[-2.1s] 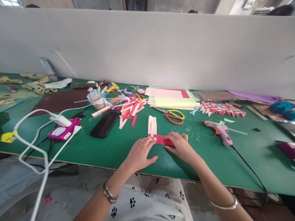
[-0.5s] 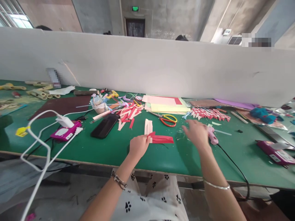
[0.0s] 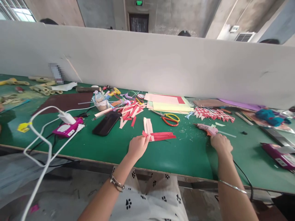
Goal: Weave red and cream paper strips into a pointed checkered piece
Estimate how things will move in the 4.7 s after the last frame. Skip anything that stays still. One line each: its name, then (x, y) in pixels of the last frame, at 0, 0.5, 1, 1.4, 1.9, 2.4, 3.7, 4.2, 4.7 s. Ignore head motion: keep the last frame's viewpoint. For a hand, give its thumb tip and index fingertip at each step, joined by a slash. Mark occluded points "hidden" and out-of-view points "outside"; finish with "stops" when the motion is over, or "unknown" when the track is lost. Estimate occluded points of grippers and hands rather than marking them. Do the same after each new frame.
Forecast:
pink hot glue gun: (201, 131) (189, 131) (189, 128) (181, 132) (182, 133) (181, 133) (179, 135) (170, 133) (173, 133)
left hand: (148, 135)/(146, 144) (146, 135)/(149, 136) stops

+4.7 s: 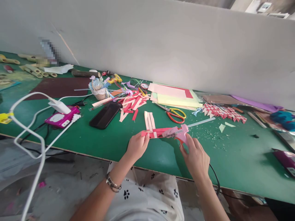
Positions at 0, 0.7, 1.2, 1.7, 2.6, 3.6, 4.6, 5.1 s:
pink hot glue gun: (179, 132) (188, 132) (196, 133) (201, 134) (224, 140) stops
left hand: (148, 134)/(151, 134) (148, 134)/(152, 133) (148, 133)/(151, 133) (148, 133)/(151, 133) (149, 136)/(151, 136) (152, 141)/(154, 138) stops
right hand: (183, 143)/(185, 135) (191, 143)/(194, 135) (199, 144)/(202, 136) (203, 145)/(207, 137) (144, 141)/(149, 127) (179, 134)/(175, 133) (179, 135)/(174, 132) (171, 144)/(167, 138)

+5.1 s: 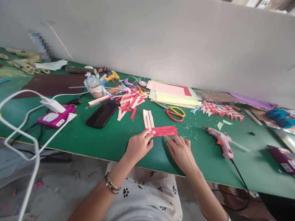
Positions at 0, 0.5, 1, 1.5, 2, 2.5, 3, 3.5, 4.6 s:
left hand: (151, 140)/(152, 137) (151, 139)/(152, 137) (151, 139)/(153, 137) (151, 139)/(153, 137) (151, 140)/(152, 137) (151, 140)/(152, 137) (151, 140)/(152, 137) (151, 139)/(152, 137) (146, 143)/(153, 140)
right hand: (170, 143)/(166, 137) (176, 133)/(176, 133) (176, 133)/(176, 135) (182, 128)/(182, 129) (160, 143)/(156, 137) (165, 142)/(162, 136) (172, 141)/(171, 136) (177, 139)/(175, 135) (166, 134)/(167, 136)

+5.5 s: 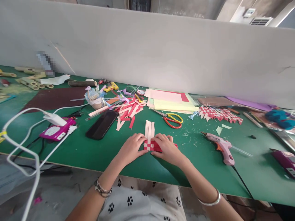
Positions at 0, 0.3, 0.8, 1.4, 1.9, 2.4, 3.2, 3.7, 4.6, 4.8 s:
pink hot glue gun: (222, 144) (222, 144) (222, 144) (222, 144) (222, 144) (222, 143) (181, 136) (180, 135) (173, 136) (172, 136)
left hand: (148, 149)/(148, 141) (147, 150)/(148, 142) (152, 152)/(152, 146) (152, 140)/(150, 142) (147, 138)/(145, 147) (146, 140)/(149, 143) (148, 143)/(150, 140) (155, 142)/(153, 139) (149, 137)/(146, 145) (149, 137)/(146, 145)
right hand: (152, 153)/(150, 141) (153, 147)/(152, 142) (162, 141)/(159, 138) (160, 137)/(156, 133) (203, 141)/(206, 138) (224, 151)/(225, 150) (178, 146)/(185, 140) (178, 146)/(184, 140) (174, 146)/(178, 139) (175, 146)/(177, 139)

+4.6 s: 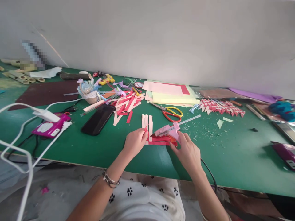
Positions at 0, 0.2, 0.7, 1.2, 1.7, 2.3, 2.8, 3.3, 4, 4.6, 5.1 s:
pink hot glue gun: (171, 130) (171, 131) (174, 130) (182, 131) (191, 133) (204, 134) (212, 138) stops
right hand: (172, 141)/(176, 134) (173, 141)/(176, 133) (179, 141)/(179, 134) (186, 141)/(187, 135) (195, 143)/(196, 138) (202, 143)/(208, 140) (190, 139)/(189, 134) (176, 139)/(175, 137) (175, 136)/(175, 140) (174, 135)/(174, 135) (152, 128)/(150, 129)

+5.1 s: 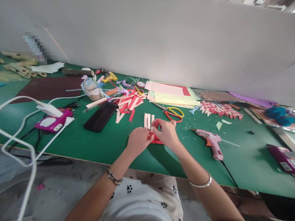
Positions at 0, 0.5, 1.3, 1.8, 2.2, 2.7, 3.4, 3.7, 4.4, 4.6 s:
left hand: (150, 134)/(149, 138) (150, 141)/(151, 140) (150, 145)/(153, 139) (151, 145)/(154, 138) (151, 148)/(156, 140) stops
right hand: (154, 127)/(152, 128) (172, 132)/(169, 132) (175, 134)/(173, 133) (175, 134)/(173, 134) (175, 134)/(172, 133) (175, 134)/(172, 135) (175, 134)/(172, 136) (173, 137)/(169, 136) (168, 139)/(168, 139) (168, 139)/(169, 140)

